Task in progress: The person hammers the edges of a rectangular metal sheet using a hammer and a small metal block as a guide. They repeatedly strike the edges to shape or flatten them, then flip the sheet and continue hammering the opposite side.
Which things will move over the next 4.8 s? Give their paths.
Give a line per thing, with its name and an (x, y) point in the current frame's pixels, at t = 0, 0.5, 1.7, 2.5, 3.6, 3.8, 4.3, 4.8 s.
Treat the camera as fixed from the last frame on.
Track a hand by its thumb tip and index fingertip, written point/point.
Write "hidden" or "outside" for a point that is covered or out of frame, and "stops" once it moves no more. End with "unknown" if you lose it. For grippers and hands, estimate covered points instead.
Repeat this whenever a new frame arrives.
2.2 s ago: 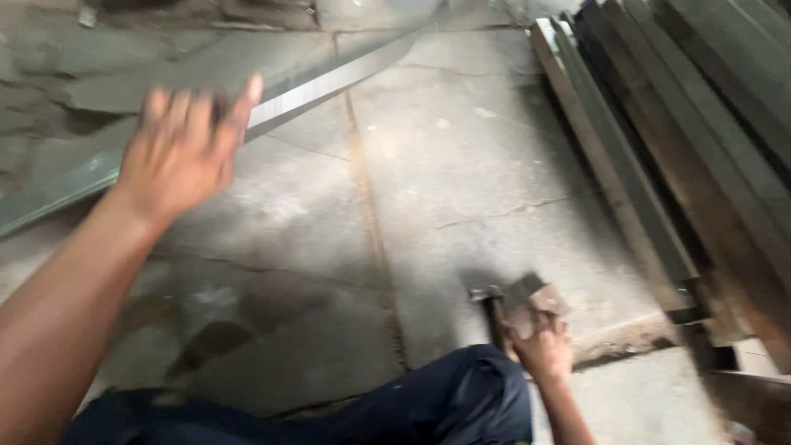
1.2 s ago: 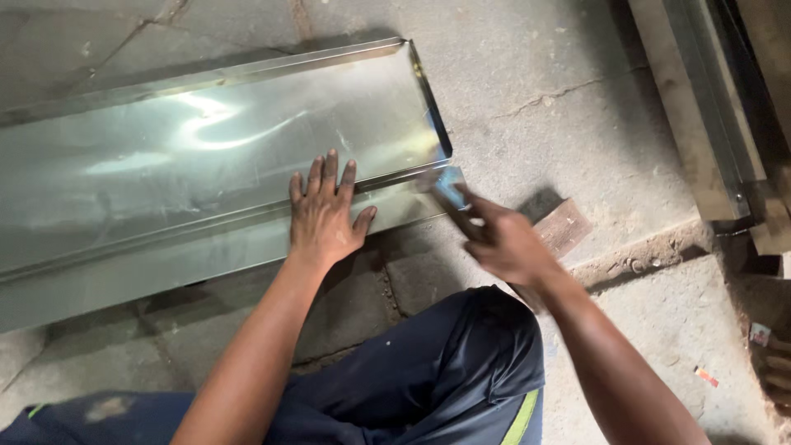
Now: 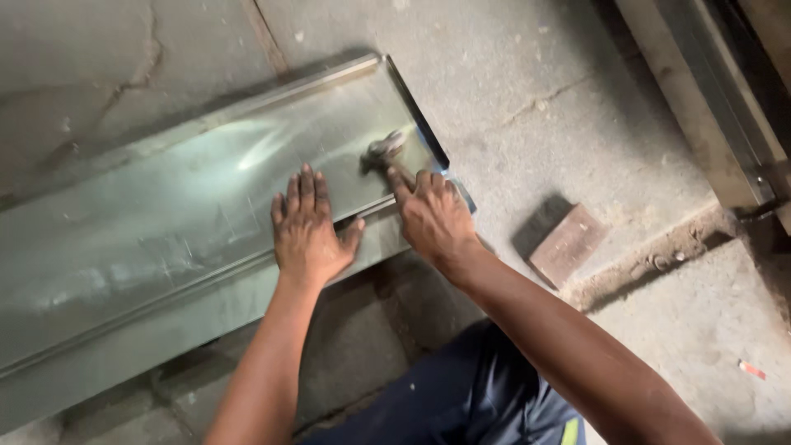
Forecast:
long metal sheet with folded edges: (192, 235) (152, 242) (144, 294) (160, 309) (201, 301) (195, 304) (174, 293) (188, 290)
ball-peen hammer with wooden handle: (414, 192) (409, 142) (453, 163) (354, 158) (227, 206) (171, 216) (49, 224) (25, 235)
left hand: (359, 218)/(314, 171) (356, 219)/(314, 172) (367, 307)/(327, 242) (375, 293)/(346, 257) (201, 347)/(168, 306) (198, 349)/(178, 309) (194, 347)/(169, 308) (198, 346)/(179, 311)
right hand: (424, 193)/(407, 156) (405, 153)/(387, 115) (443, 173)/(433, 149) (347, 193)/(327, 154) (240, 239)/(182, 215) (162, 239)/(133, 205) (13, 251)/(13, 227) outside

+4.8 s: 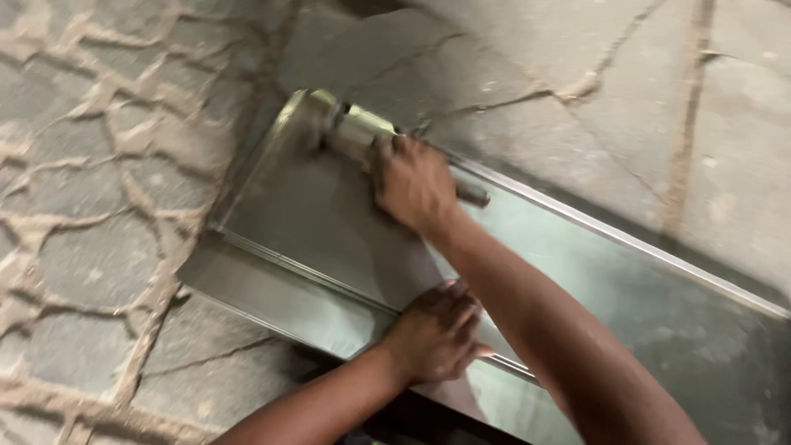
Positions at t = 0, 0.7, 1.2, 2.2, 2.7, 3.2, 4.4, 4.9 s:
long metal sheet with folded edges: (507, 303) (449, 264) (485, 253) (700, 438) outside (717, 437) outside (508, 103)
ball-peen hammer with wooden handle: (395, 158) outside outside outside outside outside outside outside
left hand: (490, 356)/(480, 310) (491, 294)/(473, 270) (628, 202)/(616, 181) (776, 409)/(767, 389) (790, 407)/(773, 384) outside/(777, 387) unknown
right hand: (376, 168)/(382, 146) outside outside outside outside outside outside outside

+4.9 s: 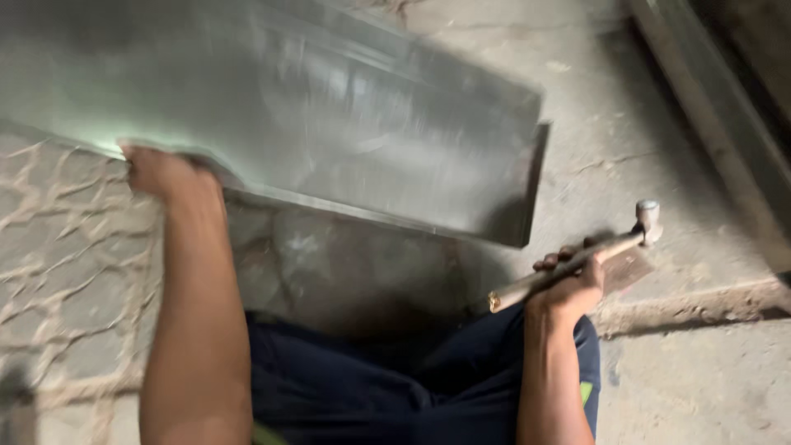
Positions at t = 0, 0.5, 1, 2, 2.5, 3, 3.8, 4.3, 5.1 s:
long metal sheet with folded edges: (247, 111) (248, 167) (287, 161) (364, 145) (326, 150) (328, 169) (377, 129) (350, 135) (324, 142)
ball-peen hammer with wooden handle: (578, 261) (558, 243) (585, 214) (540, 200) (558, 200) (529, 191) (543, 198) (538, 226) (549, 206)
left hand: (125, 127)/(141, 120) (187, 221)/(210, 226) (436, 230)/(423, 210) (464, 157)/(449, 124) (450, 195)/(435, 150) (457, 200)/(440, 163) (475, 211)/(467, 206) stops
right hand: (598, 253)/(588, 234) (576, 234)/(565, 219) (600, 196)/(587, 193) (539, 183)/(544, 172) (562, 180)/(562, 172) (536, 172)/(542, 161) (543, 182)/(546, 170) (546, 205)/(546, 197) (549, 186)/(551, 174)

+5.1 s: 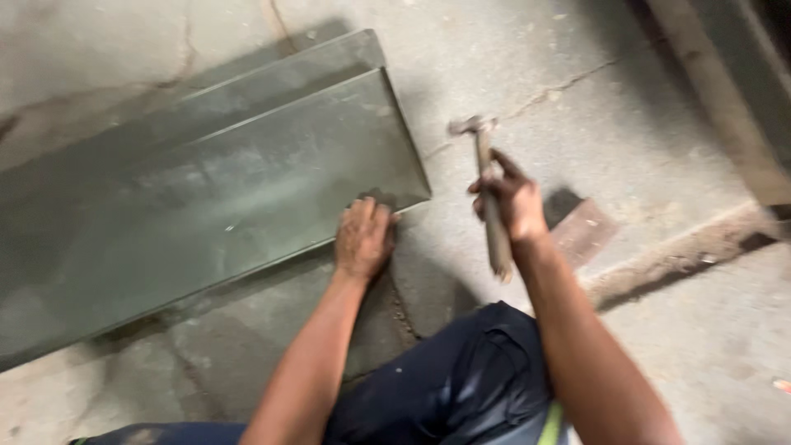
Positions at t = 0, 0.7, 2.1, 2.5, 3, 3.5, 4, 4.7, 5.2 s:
long metal sheet with folded edges: (167, 198) (144, 225) (186, 189) (191, 197) (209, 188) (182, 195) (171, 215) (149, 243) (149, 243)
ball-peen hammer with wooden handle: (489, 192) (452, 156) (390, 121) (449, 174) (464, 189) (484, 218) (498, 251) (443, 233) (443, 233)
small rusty metal block: (581, 234) (581, 234) (581, 234) (581, 234) (581, 234) (581, 234) (581, 234) (561, 247) (368, 207)
left hand: (397, 214)/(383, 214) (402, 225)/(386, 219) (386, 235)/(384, 230) (397, 231)/(385, 230) (400, 228)/(389, 229) (392, 218)/(381, 219) (389, 214)/(377, 218) (406, 259)/(397, 269) (415, 267)/(367, 173)
right hand: (484, 168)/(487, 145) (443, 110)/(442, 79) (402, 155)/(373, 103) (457, 164)/(459, 141) (469, 176)/(467, 150) (492, 205)/(484, 183) (497, 233)/(484, 214) (539, 220)/(624, 193) (367, 245)/(404, 144)

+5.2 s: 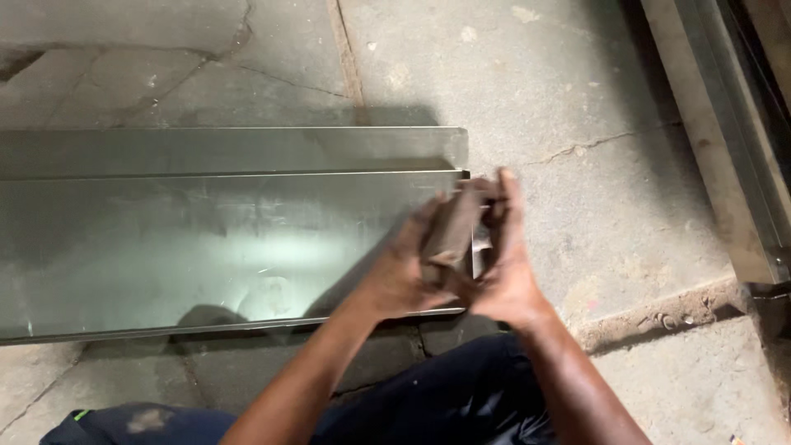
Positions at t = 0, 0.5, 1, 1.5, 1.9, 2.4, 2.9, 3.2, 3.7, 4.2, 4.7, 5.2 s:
long metal sheet with folded edges: (185, 229) (185, 229) (229, 230) (235, 220) (235, 213) (228, 233) (204, 242) (188, 323) (204, 389) (208, 388) (225, 353) (235, 323)
ball-peen hammer with wooden handle: (475, 257) (475, 257) (475, 257) (475, 257) (475, 257) (485, 270) (494, 282) (541, 278) outside (625, 436) (588, 412) (569, 395)
small rusty metal block: (452, 232) (380, 162) (395, 153) (408, 151) (406, 151) (391, 161) (422, 164) (470, 248) (510, 324) (502, 331) (494, 314) (483, 297)
left hand: (467, 290)/(440, 198) (390, 154)/(355, 156) (409, 143)/(363, 136) (416, 145)/(373, 134) (419, 138)/(382, 125) (411, 145)/(381, 124) (453, 159)/(393, 117) (497, 255)/(415, 183) (515, 329)/(435, 250) (513, 334)/(429, 260) (507, 319)/(418, 253) (482, 313)/(411, 251)
right hand: (432, 265)/(509, 185) (462, 122)/(455, 126) (437, 159)/(431, 158) (434, 160)/(432, 159) (437, 150)/(435, 156) (426, 149)/(439, 152) (471, 291)/(491, 279) (523, 273)/(532, 257) (682, 428)/(639, 334) (605, 394)/(623, 323) (582, 379)/(588, 315) (548, 380)/(562, 320)

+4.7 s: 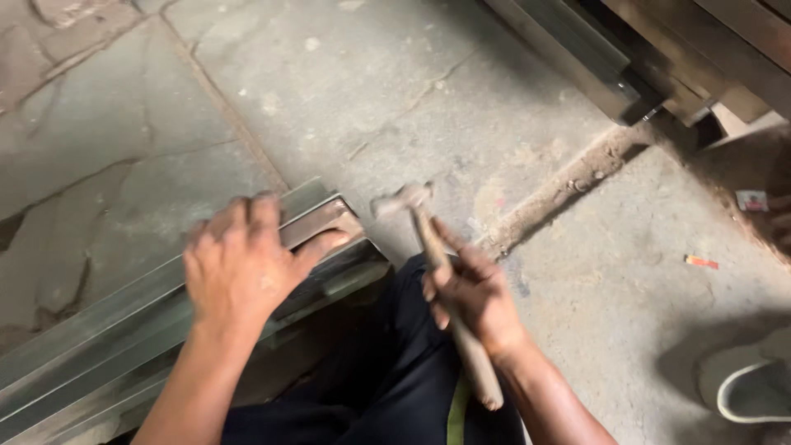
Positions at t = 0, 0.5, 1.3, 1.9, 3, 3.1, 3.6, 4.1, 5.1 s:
long metal sheet with folded edges: (161, 340) (190, 309) (192, 294) (198, 300) (170, 326) (173, 326) (162, 331) (163, 327) (154, 343)
ball-peen hammer with wooden handle: (445, 284) (431, 286) (458, 271) (434, 289) (466, 320) (452, 346) (422, 418) (444, 434) (444, 434)
small rusty metal block: (313, 225) (311, 223) (319, 231) (311, 228) (325, 216) (327, 219) (320, 217) (319, 221) (306, 210)
left hand: (346, 232)/(268, 210) (337, 239)/(270, 213) (353, 249)/(284, 220) (353, 242)/(281, 216) (359, 235)/(283, 200) (358, 234)/(281, 197) (356, 231)/(278, 203) (355, 236)/(275, 211) (329, 216)/(253, 195)
right hand: (442, 264)/(445, 216) (426, 278)/(432, 229) (439, 276)/(454, 224) (434, 282)/(439, 234) (441, 335)/(443, 279) (438, 364)/(405, 322) (409, 444)/(395, 387) (375, 244)/(393, 254) (371, 241)/(387, 252)

